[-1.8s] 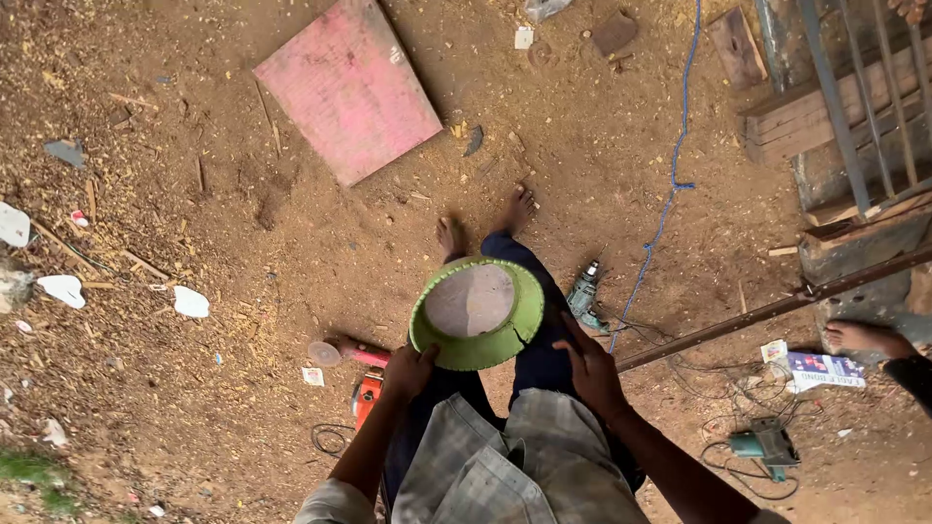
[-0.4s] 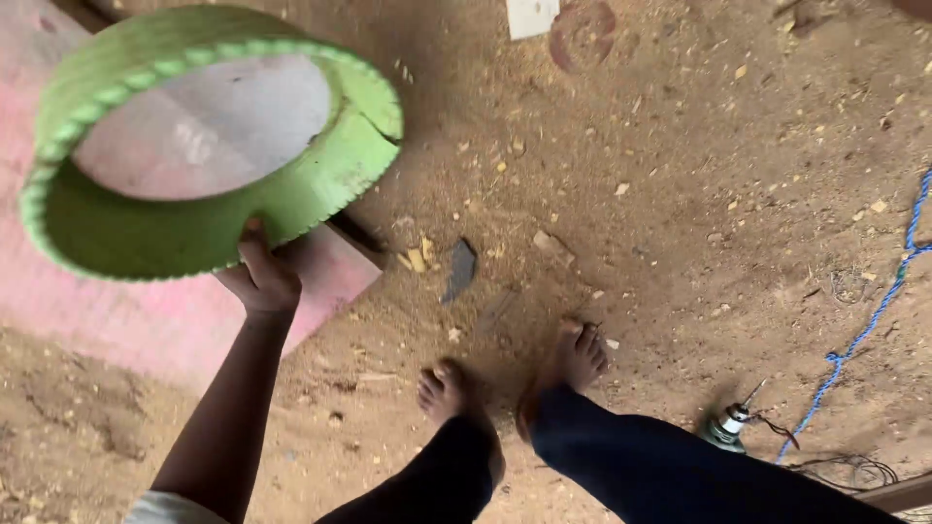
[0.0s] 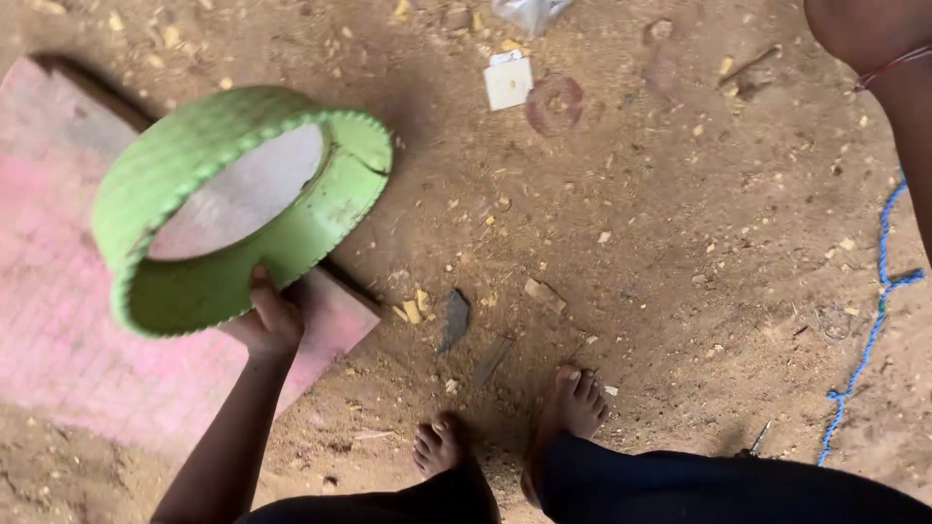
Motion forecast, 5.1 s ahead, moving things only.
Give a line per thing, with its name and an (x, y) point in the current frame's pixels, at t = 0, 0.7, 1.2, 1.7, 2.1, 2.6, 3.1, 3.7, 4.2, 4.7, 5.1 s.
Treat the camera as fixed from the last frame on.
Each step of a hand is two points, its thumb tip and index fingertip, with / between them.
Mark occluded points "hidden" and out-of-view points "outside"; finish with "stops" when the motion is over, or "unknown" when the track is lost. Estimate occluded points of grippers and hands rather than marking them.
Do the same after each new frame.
green plastic sieve: (245, 207) (166, 163) (288, 226) (410, 288) outside (310, 512) (23, 338) (66, 338) outside (3, 382) (5, 392)
flat metal scraper plate: hidden hidden hidden outside outside outside outside (736, 46) (716, 101) outside outside
reddish-brown sanding disc: (553, 105) (553, 105) (553, 105) (553, 105) (553, 105) (553, 105) (553, 105) (553, 105) (553, 105) (553, 105) outside
small white square piece: (507, 82) (507, 82) (507, 82) (507, 82) (507, 82) (507, 82) (507, 82) (507, 82) (507, 82) (507, 82) outside
left hand: (249, 267)/(253, 259) (172, 223)/(200, 233) (387, 317)/(384, 300) (559, 425)/(559, 405) outside outside (107, 463)/(189, 441) (142, 429)/(195, 416) (130, 459)/(59, 439) (110, 470)/(21, 454) (108, 473)/outside

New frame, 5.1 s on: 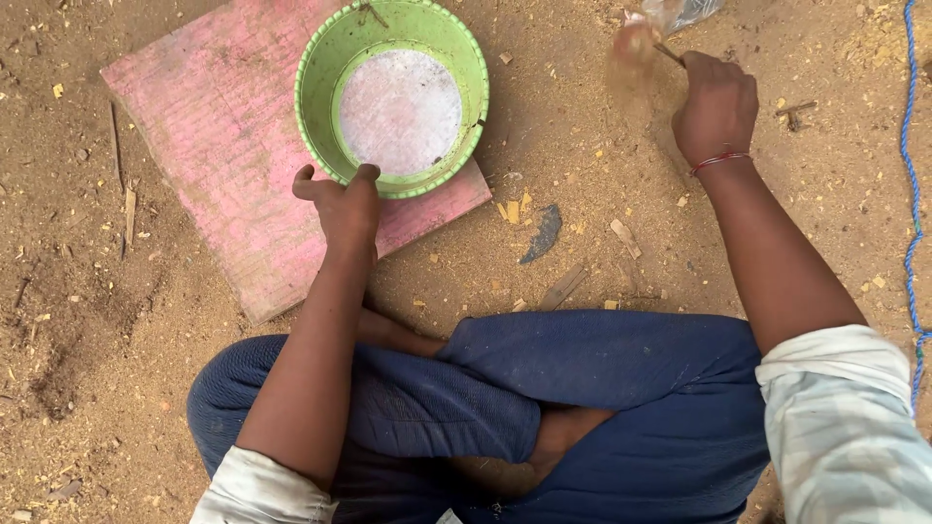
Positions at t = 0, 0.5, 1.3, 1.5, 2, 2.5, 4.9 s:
green plastic sieve: (393, 98) (400, 102) (409, 97) (409, 97) (409, 97) (409, 97) (556, 56)
flat metal scraper plate: (668, 54) (682, 114) (650, 115) (663, 86) (662, 129) (633, 163) (717, 51)
reddish-brown sanding disc: (632, 44) outside stops
small white square piece: (635, 19) outside stops
left hand: (374, 168)/(310, 166) (376, 164)/(300, 163) (572, 254)/(570, 205) (569, 272)/(574, 244) (575, 200)/(559, 155) (622, 145)/(602, 113) (491, 102)/(477, 119)
right hand: (696, 100)/(681, 78) (687, 155)/(695, 125) (647, 138)/(651, 135) (682, 111)/(670, 85) (666, 145)/(662, 130) (627, 168)/(630, 169) (766, 46)/(742, 37)

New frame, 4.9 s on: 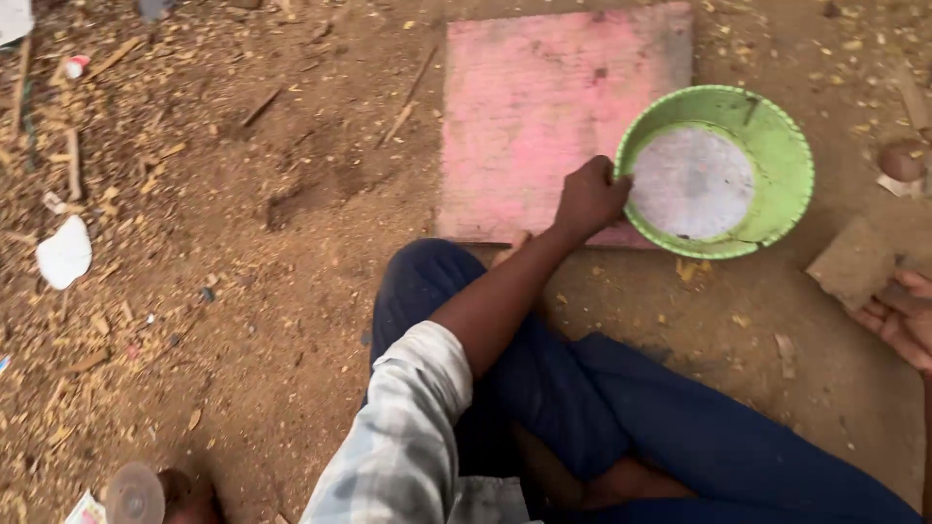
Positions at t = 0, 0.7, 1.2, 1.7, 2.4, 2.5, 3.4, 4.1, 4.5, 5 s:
green plastic sieve: (711, 173) (744, 259) (740, 259) (723, 221) (696, 186) (698, 183) (716, 182) stops
flat metal scraper plate: (853, 263) (767, 266) (799, 241) outside (909, 288) outside (837, 346) (798, 362) (805, 366) (796, 357)
left hand: (633, 179)/(613, 184) (660, 243)/(638, 252) (659, 244)/(642, 250) (640, 216)/(628, 225) (628, 187)/(618, 197) (630, 187)/(619, 194) (722, 284)/(742, 240) (794, 372)/(790, 317) (834, 388)/(812, 327) (828, 382)/(808, 312)
right hand: (903, 286)/(884, 266) (797, 283)/(788, 271) (820, 258)/(829, 256) outside (924, 312)/(909, 288) outside (818, 384)/(830, 360) (802, 382)/(810, 384) (785, 378)/(784, 379) (814, 378)/(804, 359)

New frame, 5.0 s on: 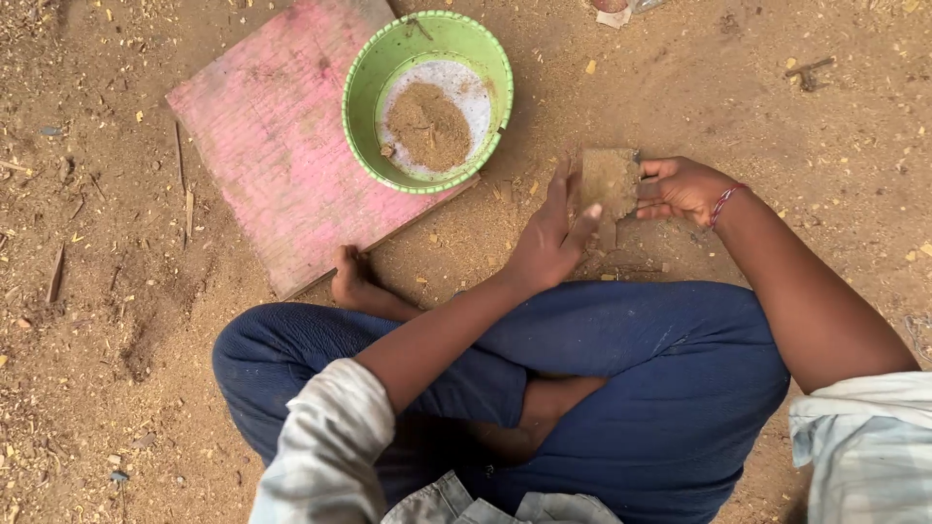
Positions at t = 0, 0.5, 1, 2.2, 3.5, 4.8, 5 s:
green plastic sieve: (428, 103) (398, 122) (410, 109) (402, 84) (480, 6) outside outside
pink square board: (320, 143) (320, 143) (320, 143) (320, 143) (242, 132) (238, 117) (264, 113)
flat metal scraper plate: (609, 183) (608, 139) (474, 76) (525, 151) stops
left hand: (594, 210)/(559, 157) (390, 208)/(387, 221) (333, 173)/(325, 177) (329, 156)/(330, 158) (149, 192)/(153, 232) (31, 100)/(35, 134) (42, 99)/(59, 121)
right hand: (628, 192)/(620, 178) (633, 158)/(624, 152) (509, 80)/(509, 73) (525, 109)/(574, 62) (509, 53)/(486, 35) unknown

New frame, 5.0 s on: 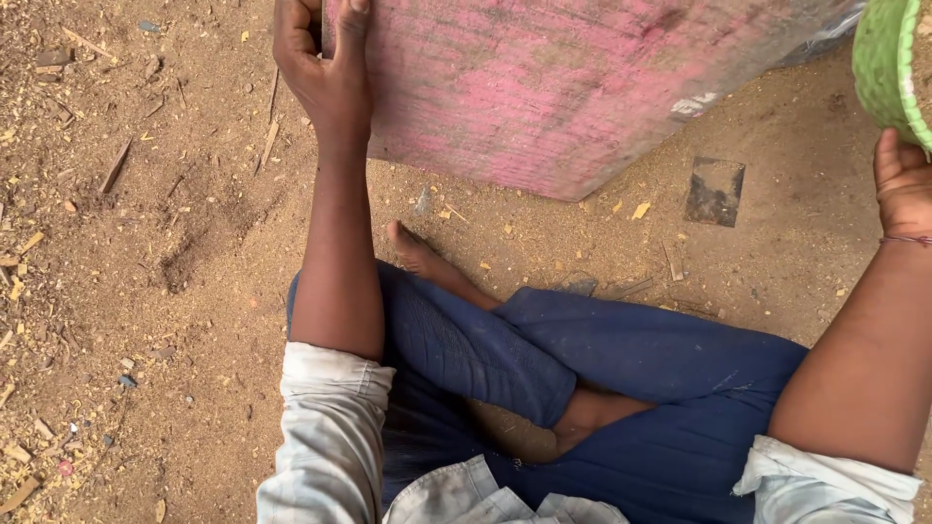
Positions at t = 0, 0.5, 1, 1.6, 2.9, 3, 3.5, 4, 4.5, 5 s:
green plastic sieve: (899, 70) (885, 57) (627, 81) (581, 120) (625, 61) (603, 85) (613, 78) (613, 95) (627, 86) (627, 83)
pink square board: (546, 73) (471, 75) (517, 77) (568, 96) stops
left hand: outside/(343, 23) (341, 21)/(315, 54) (456, 101)/(434, 135) (498, 131)/(468, 139) (478, 158)/(447, 155) (477, 159)/(446, 155) (475, 161)/(449, 153) (475, 168)/(448, 163) (476, 163)/(438, 131) (476, 163)/(439, 137)
right hand: outside outside/(917, 56) (704, 92)/(711, 53) (643, 112)/(662, 73) (687, 84)/(695, 67) (688, 85)/(694, 70) (697, 81)/(710, 62) (699, 87)/(710, 71) (715, 79)/(723, 61) (705, 81)/(710, 64)

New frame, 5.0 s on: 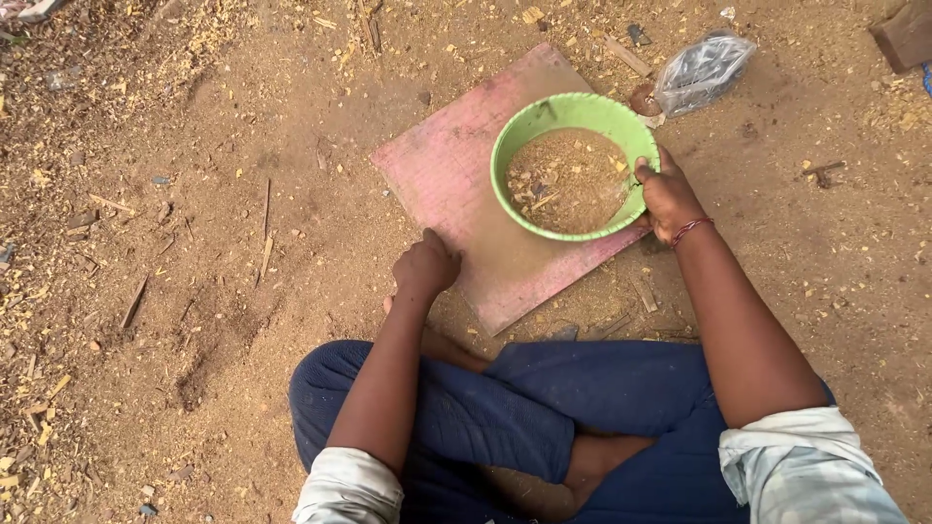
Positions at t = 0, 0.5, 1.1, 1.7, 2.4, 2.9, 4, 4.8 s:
green plastic sieve: (574, 169) (565, 170) (565, 165) (568, 169) (586, 155) (578, 165) (573, 162) (556, 179)
left hand: (459, 252)/(425, 235) (454, 253)/(424, 233) (441, 256)/(429, 242) (441, 255)/(426, 236) (440, 254)/(426, 238) (441, 258)/(418, 227) (454, 259)/(421, 221) (488, 255)/(487, 197)
right hand: (636, 159)/(638, 145) (624, 168)/(630, 148) (627, 164)/(634, 147) (629, 162)/(633, 145) (647, 149)/(649, 135) (639, 155)/(637, 143) (629, 162)/(627, 154) (613, 156)/(608, 153)

